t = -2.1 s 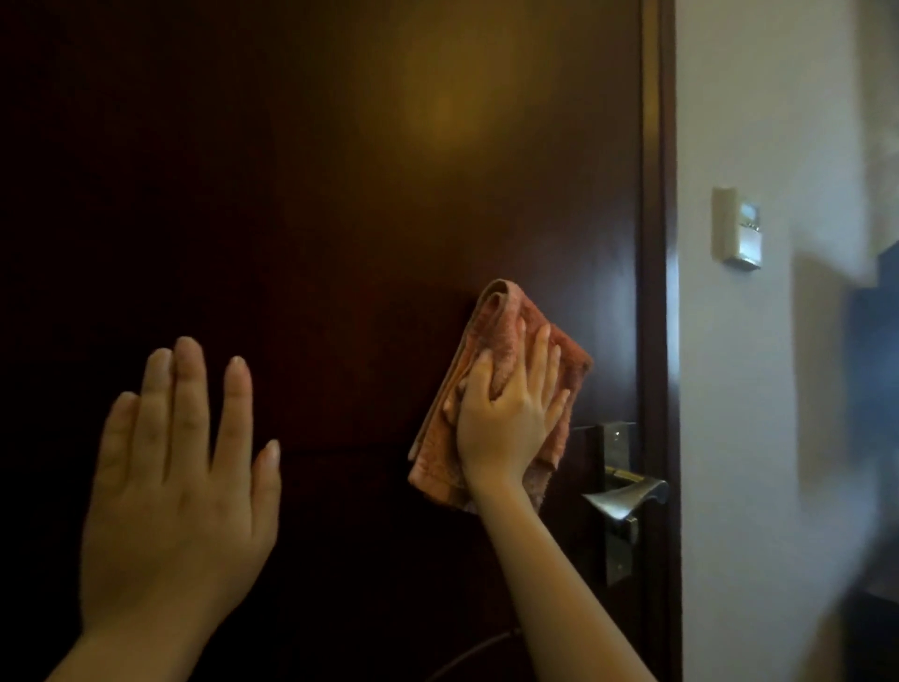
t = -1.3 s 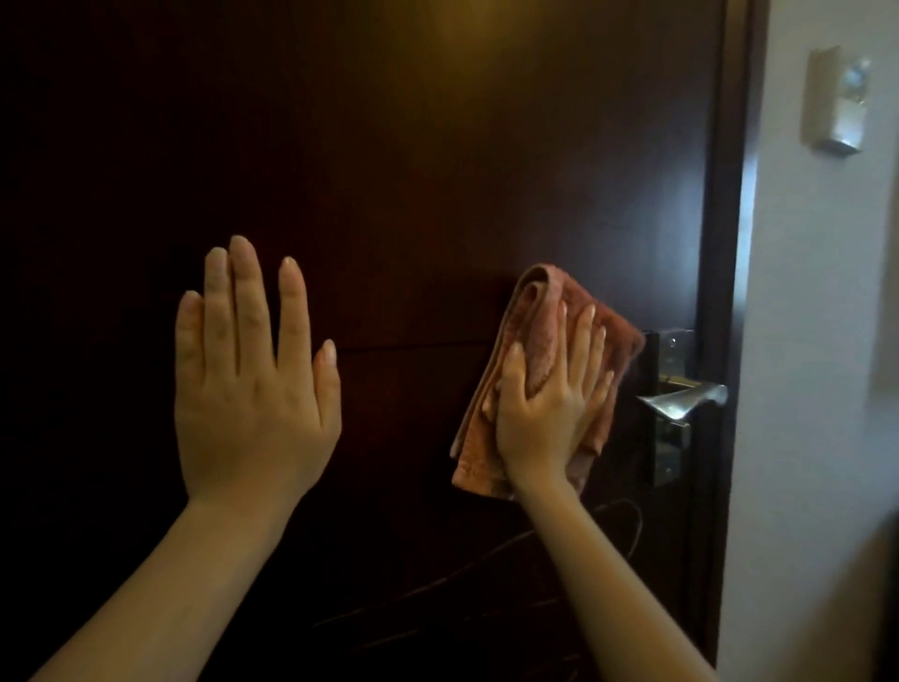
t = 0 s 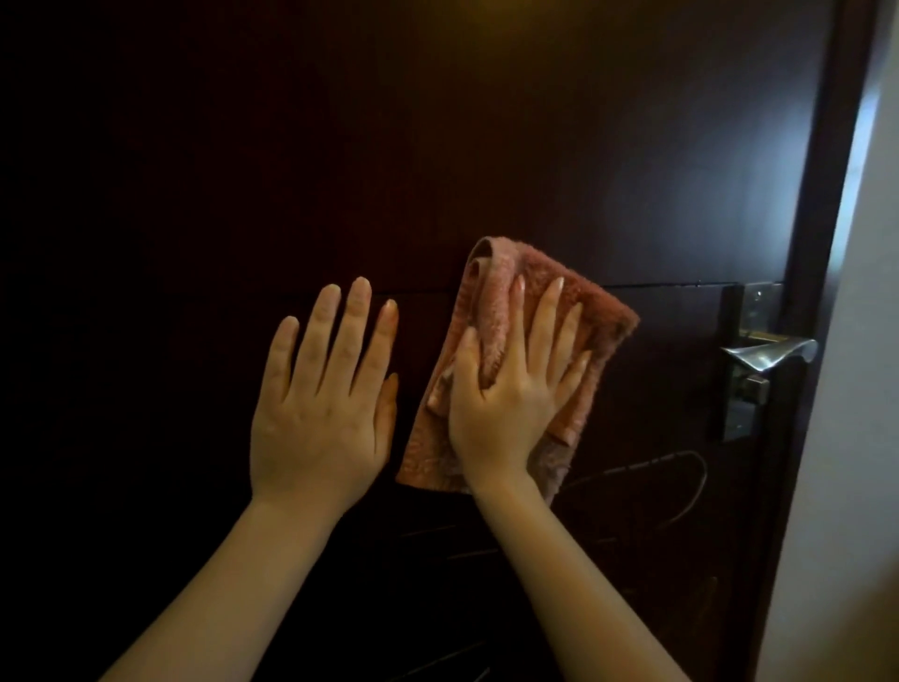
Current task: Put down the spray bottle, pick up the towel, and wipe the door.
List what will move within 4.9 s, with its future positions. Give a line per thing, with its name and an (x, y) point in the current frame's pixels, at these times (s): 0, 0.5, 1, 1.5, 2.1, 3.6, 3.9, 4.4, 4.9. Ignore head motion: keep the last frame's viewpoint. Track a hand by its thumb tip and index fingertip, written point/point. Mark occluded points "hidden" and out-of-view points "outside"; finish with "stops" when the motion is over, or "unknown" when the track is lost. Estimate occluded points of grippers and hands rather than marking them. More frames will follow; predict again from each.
pink towel: (511, 366) (531, 410) (573, 397) (628, 437) (645, 438) (593, 473) (610, 522) (527, 517) (498, 541)
left hand: (385, 369)/(377, 293) (389, 373)/(379, 295) (405, 394)/(394, 312) (417, 386)/(430, 318) (495, 399)/(501, 325) (498, 397)/(509, 324) (498, 397)/(510, 328) (372, 451)/(403, 383) (351, 450)/(378, 384)
right hand: (466, 331)/(526, 280) (488, 367)/(548, 318) (557, 340)/(617, 312) (624, 396)/(680, 376) (640, 386)/(700, 379) (585, 423)/(640, 408) (597, 482)/(655, 466) (511, 467)/(578, 453) (465, 500)/(534, 467)

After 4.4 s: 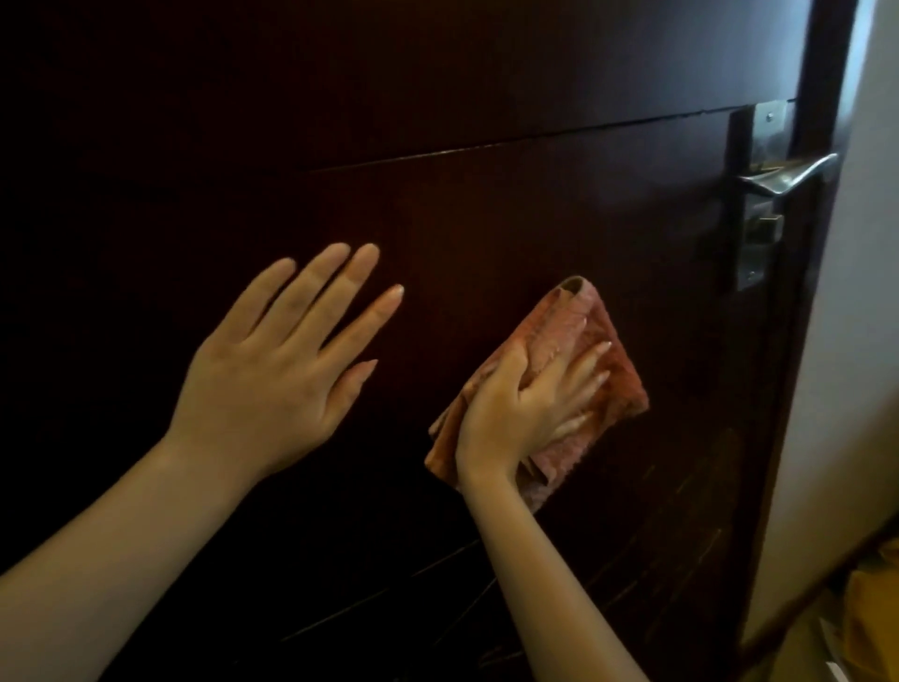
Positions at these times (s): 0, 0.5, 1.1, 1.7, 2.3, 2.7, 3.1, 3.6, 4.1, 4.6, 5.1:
pink towel: (544, 392) (518, 419) (415, 409) (274, 416) (224, 500) (79, 555) (154, 551) (141, 564) (56, 552) (38, 565) outside
left hand: (372, 349)/(390, 271) (350, 352)/(362, 275) (130, 358)/(85, 253) (10, 432)/outside outside (57, 487)/(17, 380) (255, 480)/(235, 374) (198, 495)/(80, 395) (113, 477)/outside (151, 443)/outside (21, 429)/outside
right hand: (520, 345)/(588, 322) (479, 386)/(544, 343) (330, 425)/(337, 343) (148, 473)/(146, 368) (157, 595)/(95, 529) outside (269, 630)/(222, 584) (233, 432)/(164, 327) (172, 398)/(114, 280) (173, 397)/(115, 279) (171, 387)/(114, 275)

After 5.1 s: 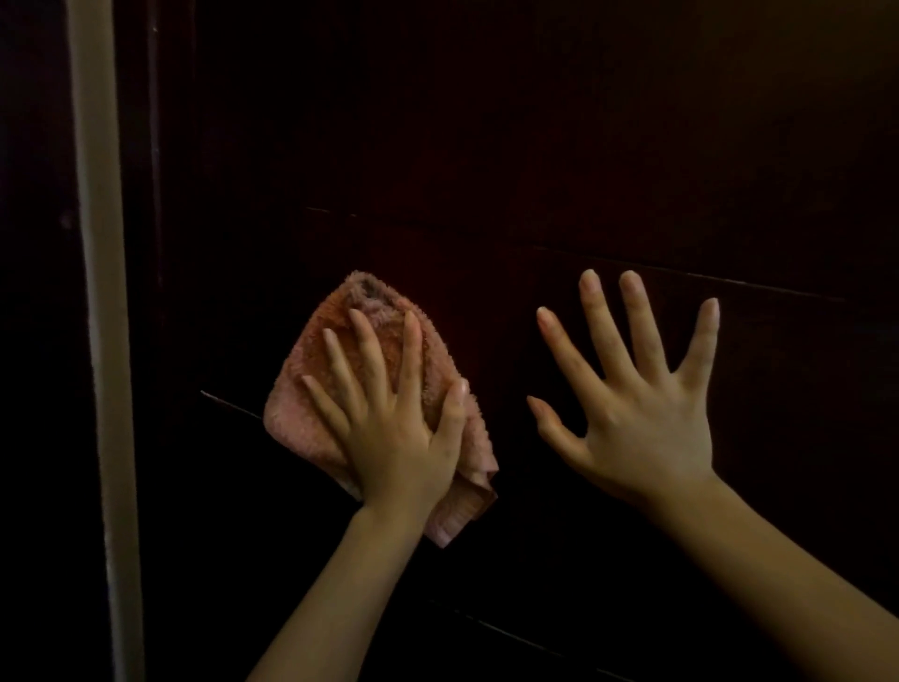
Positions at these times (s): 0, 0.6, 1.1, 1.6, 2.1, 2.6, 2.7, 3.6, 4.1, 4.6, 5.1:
pink towel: (382, 401) (343, 432) (299, 443) (269, 427) (304, 449) (366, 555) (377, 574) (390, 514) (438, 565) (517, 602) (527, 570)
left hand: (455, 367)/(400, 303) (408, 413)/(358, 356) (333, 404)/(255, 377) (293, 383)/(223, 342) (365, 421)/(314, 360) (431, 543)/(399, 480) (438, 557)/(402, 495) (471, 515)/(446, 449) (488, 632)/(529, 586) (577, 656)/(640, 631) (536, 650)/(620, 608)
right hand: (532, 387)/(548, 299) (532, 387)/(549, 299) (533, 387)/(550, 299) (533, 392)/(549, 300) (531, 389)/(546, 299) (532, 386)/(548, 297) (530, 387)/(549, 299) (532, 383)/(552, 295) (540, 378)/(557, 298) (701, 489)/(717, 425) (728, 534)/(743, 469)

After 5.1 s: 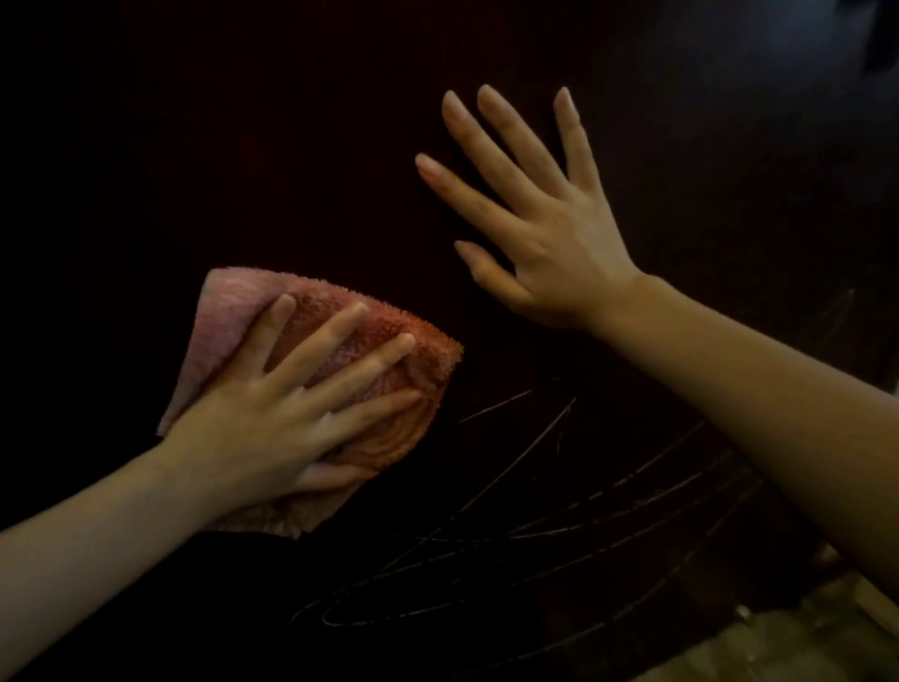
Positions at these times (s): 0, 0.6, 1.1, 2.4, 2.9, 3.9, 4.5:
pink towel: (309, 394) (402, 476) (397, 449) (514, 434) (602, 412) (643, 376) (660, 382)
left hand: (369, 454)/(413, 361) (428, 528)/(491, 465) (442, 495)/(496, 411) (546, 480)/(587, 387) (623, 456)/(665, 378) (667, 416)/(714, 330) (681, 426)/(717, 346)
right hand: (455, 220)/(430, 138) (456, 220)/(435, 142) (463, 218)/(439, 139) (607, 198)/(621, 100) (641, 105)/outside (674, 130)/(675, 36) (676, 138)/(678, 46)

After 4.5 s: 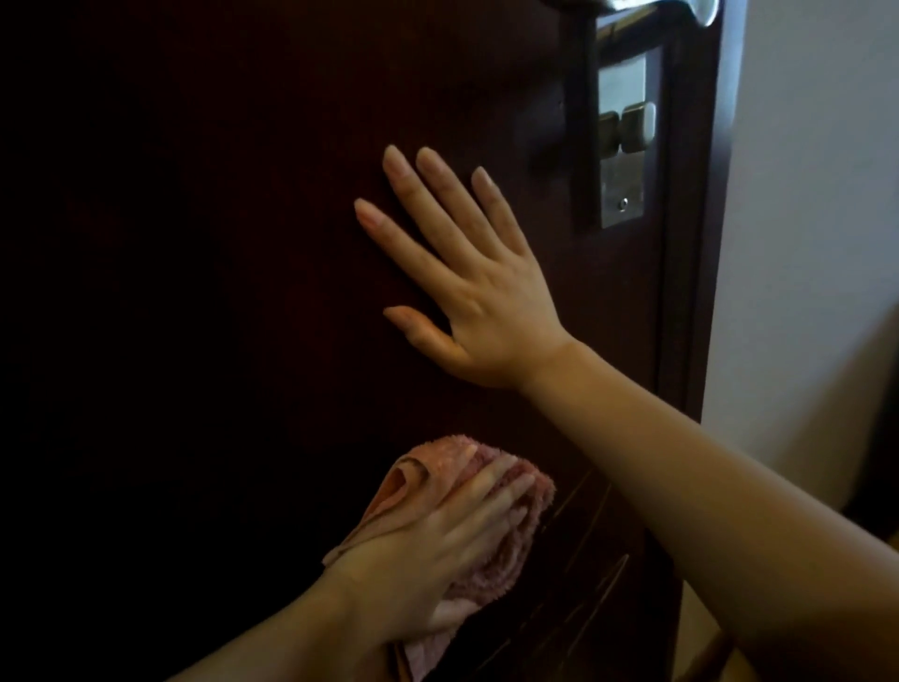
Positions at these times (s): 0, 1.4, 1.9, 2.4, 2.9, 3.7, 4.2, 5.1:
pink towel: (442, 541) (567, 497) (569, 508) (563, 498) (563, 500) (583, 505) (606, 526) (546, 531)
left hand: (464, 602)/(503, 493) (610, 535)/(652, 452) (544, 508)/(582, 434) (488, 429)/(511, 357) (500, 425)/(536, 350) (509, 433)/(549, 357) (508, 437)/(548, 359) (513, 448)/(547, 367)
right hand: (382, 284)/(373, 189) (503, 300)/(484, 233) (594, 477)/(627, 445) (593, 428)/(626, 418) (592, 444)/(629, 427) (563, 439)/(623, 427) (590, 477)/(645, 455) (520, 495)/(580, 461)

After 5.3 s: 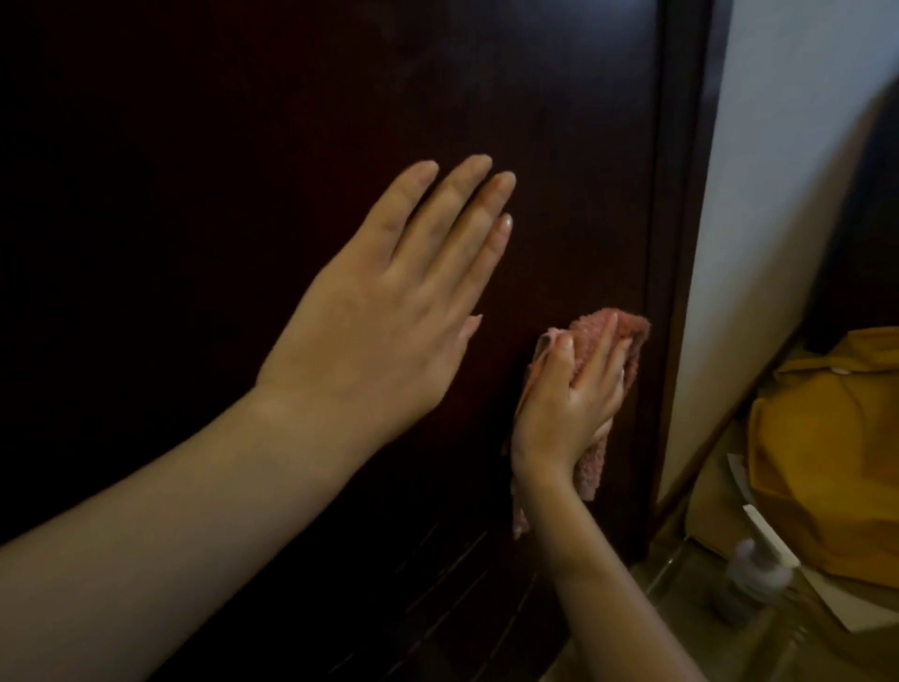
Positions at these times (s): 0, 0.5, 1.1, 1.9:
pink towel: (579, 405) (591, 435) (601, 391) (615, 437)
left hand: (493, 324)/(520, 204) (487, 334)/(509, 215) (519, 364)/(560, 272) (514, 357)/(539, 268)
right hand: (570, 343)/(618, 313) (598, 369)/(634, 357) (584, 342)/(627, 315) (609, 392)/(641, 371)

